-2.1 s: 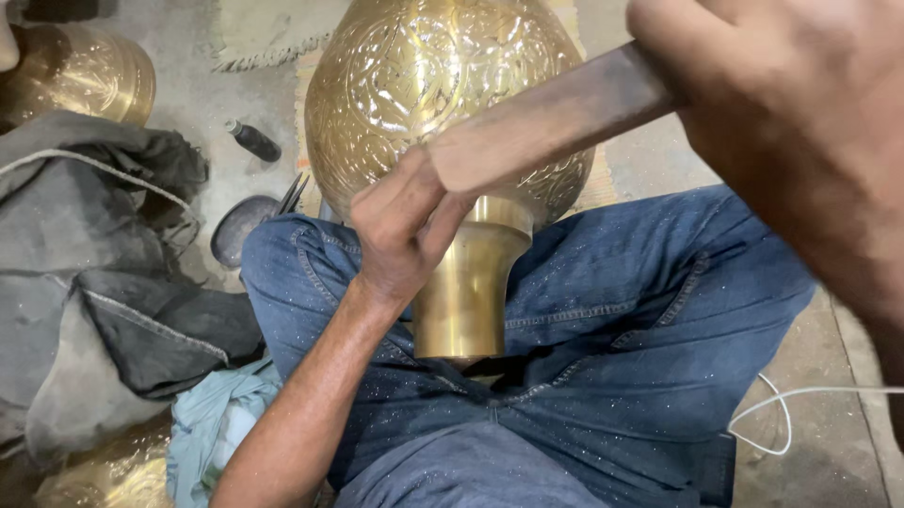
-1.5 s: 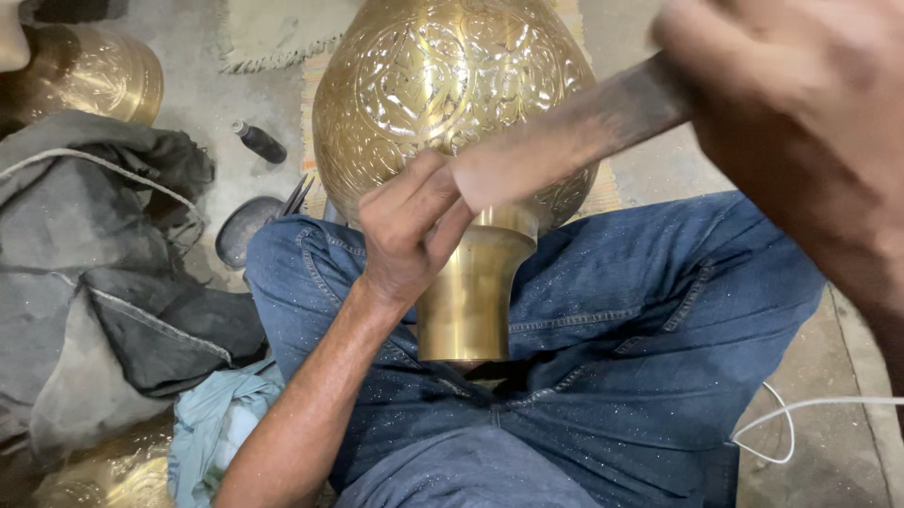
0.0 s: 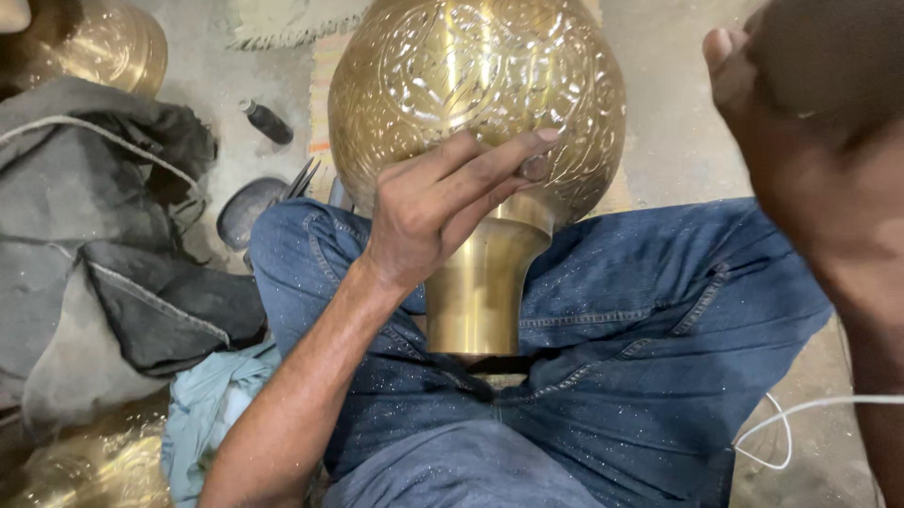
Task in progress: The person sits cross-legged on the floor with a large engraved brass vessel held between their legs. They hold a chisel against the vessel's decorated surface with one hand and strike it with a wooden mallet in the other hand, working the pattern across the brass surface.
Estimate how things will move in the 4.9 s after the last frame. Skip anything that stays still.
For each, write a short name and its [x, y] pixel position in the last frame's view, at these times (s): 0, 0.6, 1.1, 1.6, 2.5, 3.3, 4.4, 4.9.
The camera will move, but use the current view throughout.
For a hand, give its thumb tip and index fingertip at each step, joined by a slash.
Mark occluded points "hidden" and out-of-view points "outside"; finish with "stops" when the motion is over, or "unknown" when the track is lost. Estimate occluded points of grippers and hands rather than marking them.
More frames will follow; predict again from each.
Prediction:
wooden mallet: [826, 63] [666, 130] [677, 131] [698, 119] [689, 163] [692, 85] [748, 122] [699, 145]
small metal chisel: [531, 168] hidden hidden hidden hidden [454, 62] [577, 133] [565, 117]
left hand: [520, 190]/[531, 137] [518, 188]/[520, 151] [521, 187]/[530, 160] [518, 191]/[534, 156] [517, 205]/[567, 158] [480, 97]/[476, 43] [553, 176]/[577, 130] [551, 178]/[574, 133]
right hand: [727, 85]/[737, 75] [701, 111]/[707, 80] [692, 95]/[701, 79] [733, 101]/[739, 90] [707, 119]/[730, 85] [710, 120]/[747, 90] [699, 140]/[720, 130] [722, 146]/[747, 116]

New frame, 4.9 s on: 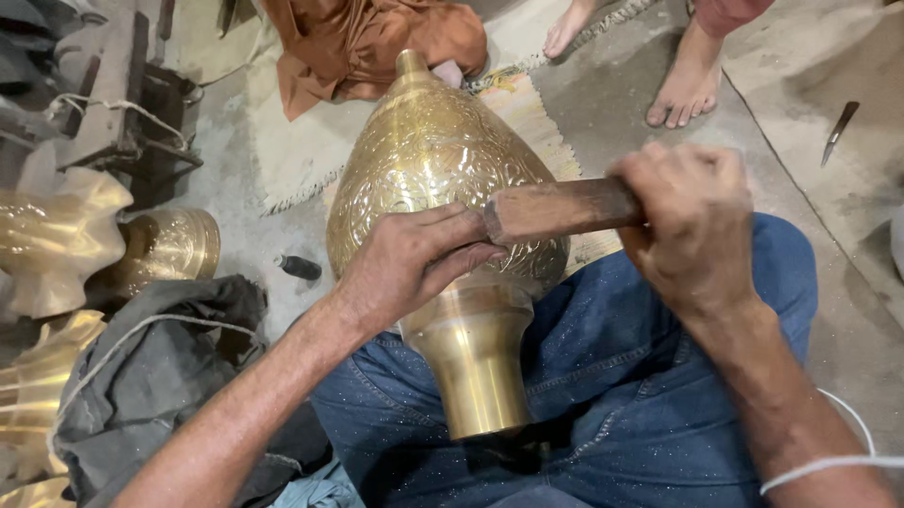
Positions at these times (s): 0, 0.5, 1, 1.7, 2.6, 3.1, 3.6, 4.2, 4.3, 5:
wooden mallet: [600, 205] [656, 189] [596, 210] [648, 195] [623, 189] [659, 171] [597, 173] [616, 176] [619, 177] [615, 197]
small metal chisel: [487, 219] [506, 229] [491, 228] [514, 224] [516, 225] [521, 228] [502, 218] hidden hidden hidden
left hand: [493, 266]/[499, 228] [492, 264]/[500, 224] [496, 266]/[492, 237] [494, 261]/[500, 225] [499, 262]/[508, 229] [500, 262]/[517, 221] [499, 253]/[502, 210] [494, 261]/[483, 226] [492, 257]/[477, 229] [495, 263]/[485, 233]
right hand: [621, 199]/[623, 176] [614, 182]/[626, 174] [625, 197]/[630, 185] [621, 193]/[641, 185] [616, 182]/[635, 173] [632, 188]/[650, 170] [616, 197]/[628, 173] [601, 167]/[625, 150] [633, 169]/[641, 153] [614, 187]/[630, 154]

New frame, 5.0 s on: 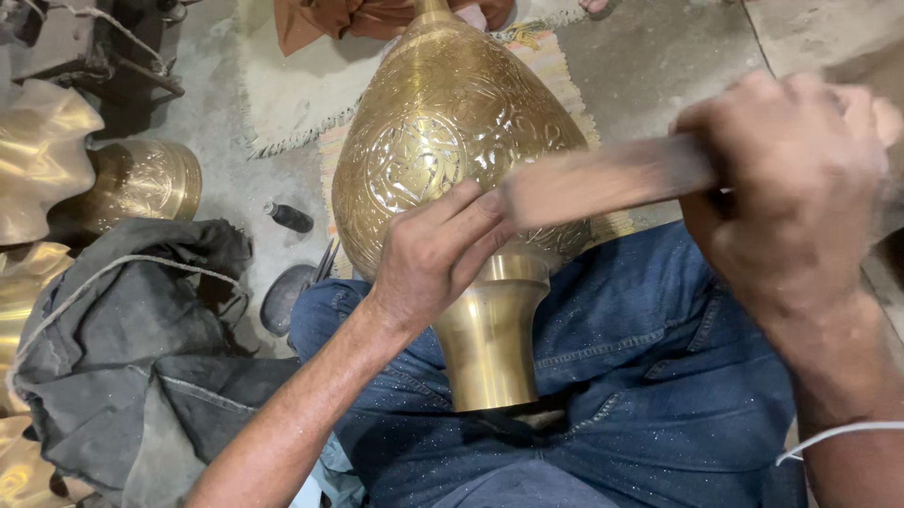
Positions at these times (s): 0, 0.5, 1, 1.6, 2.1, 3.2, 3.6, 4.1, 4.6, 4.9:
wooden mallet: [664, 169] [692, 146] [646, 170] [684, 135] [627, 145] [746, 228] [683, 210] [667, 195] [672, 198] [813, 144]
small metal chisel: hidden [536, 199] [542, 200] [548, 202] [415, 154] [551, 243] hidden hidden hidden [565, 232]
left hand: [517, 231]/[512, 197] [518, 232]/[518, 196] [524, 228]/[526, 193] [521, 232]/[528, 188] [444, 178]/[440, 155] [530, 261]/[541, 227] [522, 258]/[526, 231] [530, 261]/[544, 222] [530, 257]/[544, 221] [536, 255]/[551, 219]
right hand: [662, 158]/[692, 122] [679, 166]/[700, 136] [654, 173]/[685, 125] [666, 167]/[694, 136] [652, 163]/[669, 127] [667, 169]/[692, 162] [694, 165]/[713, 153] [669, 172]/[683, 156] [653, 154]/[670, 139] [677, 137]/[706, 127]

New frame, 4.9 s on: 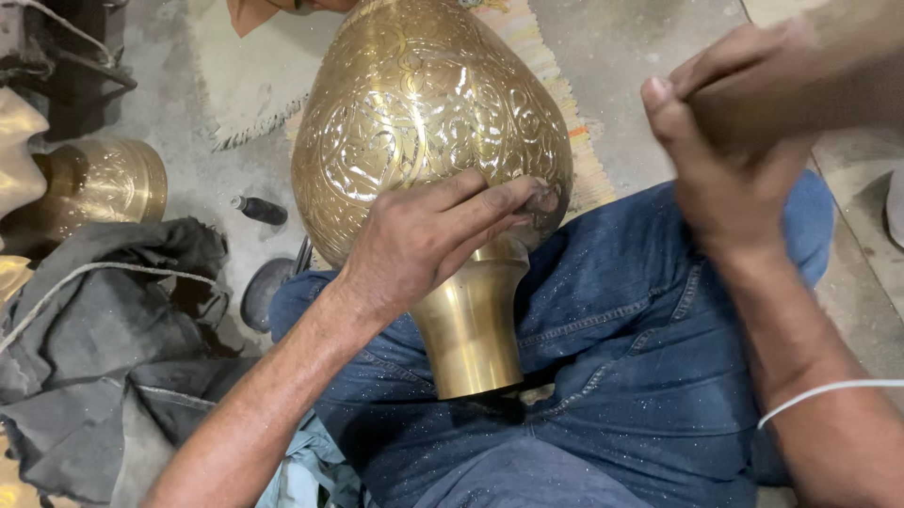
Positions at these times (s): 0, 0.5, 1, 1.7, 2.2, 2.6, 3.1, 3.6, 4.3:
wooden mallet: [791, 87] [794, 83] [781, 91] [725, 138] [762, 116] [675, 175] [745, 167] [608, 119] [656, 140]
small metal chisel: [538, 203] [541, 199] [545, 197] [552, 201] [556, 202] [559, 200] [563, 201] [530, 182] [520, 189]
left hand: [510, 229]/[523, 190] [511, 230]/[530, 186] [514, 229]/[532, 184] [516, 232]/[547, 183] [517, 236]/[549, 184] [522, 231]/[553, 180] [515, 224]/[552, 188] [510, 220]/[523, 175] [512, 217]/[520, 177]
right hand: [648, 92]/[678, 78] [657, 81]/[688, 64] [658, 112]/[685, 96] [647, 102]/[671, 109] [658, 114]/[675, 116] [644, 126]/[673, 122] [656, 130]/[678, 115] [632, 123]/[635, 108] [672, 128]/[668, 111]

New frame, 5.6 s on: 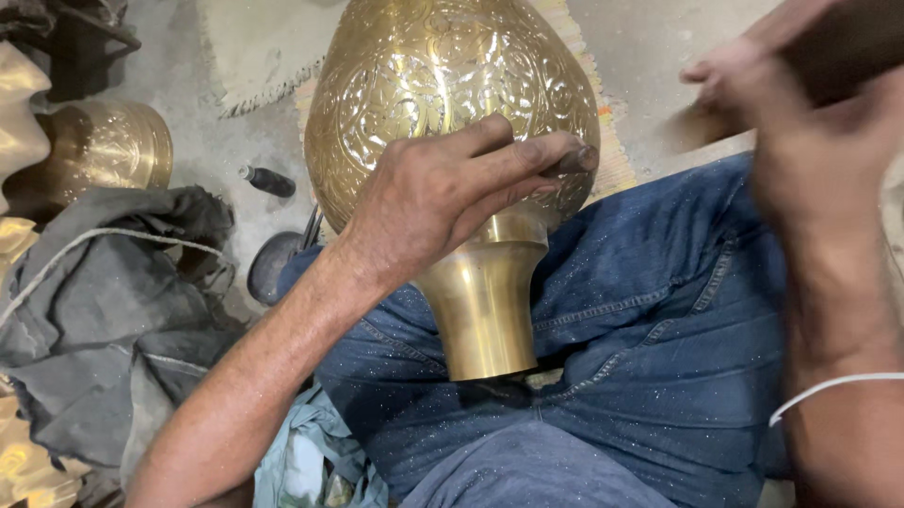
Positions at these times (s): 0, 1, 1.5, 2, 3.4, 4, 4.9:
wooden mallet: [812, 68] [633, 92] [680, 108] [676, 139] [701, 131] [666, 150] [686, 101]
small metal chisel: [575, 161] [534, 169] [521, 181] hidden [522, 184] hidden hidden
left hand: [541, 199]/[566, 143] [525, 201]/[527, 151] [517, 204]/[511, 170] [512, 204]/[506, 169] [505, 209]/[495, 176] [513, 203]/[515, 161] [517, 205]/[516, 174]
right hand: [698, 66]/[745, 56] [664, 106]/[672, 79] [714, 103]/[707, 84] [702, 101]/[708, 92] [750, 111]/[742, 106] [716, 99]/[721, 83] [736, 76]/[738, 49]

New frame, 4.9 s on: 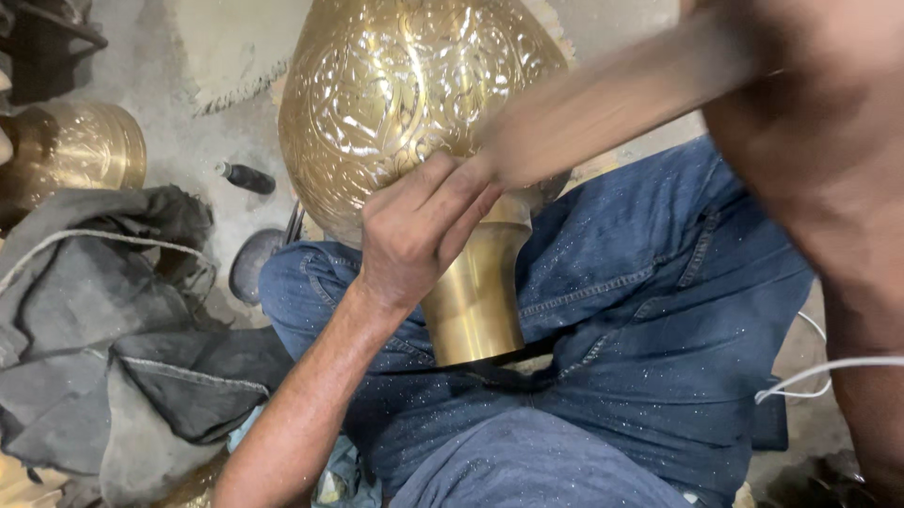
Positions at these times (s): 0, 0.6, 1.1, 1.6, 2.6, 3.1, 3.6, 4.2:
wooden mallet: [657, 82] [649, 106] [637, 127] [642, 128] [635, 141] [659, 122] [715, 143] [598, 79]
small metal chisel: hidden hidden hidden hidden hidden hidden [535, 194] [470, 154]
left hand: [494, 191]/[490, 159] [500, 193]/[498, 161] [500, 193]/[507, 145] [506, 191]/[513, 143] [507, 190]/[515, 142] [499, 194]/[520, 145] [515, 210]/[535, 168] [483, 181]/[481, 141]
right hand: [704, 55]/[705, 27] [679, 70]/[686, 65] [682, 85]/[681, 75] [653, 92]/[667, 85] [693, 77]/[699, 62] [668, 70]/[678, 60] [671, 64]/[702, 56] [629, 80]/[633, 65]

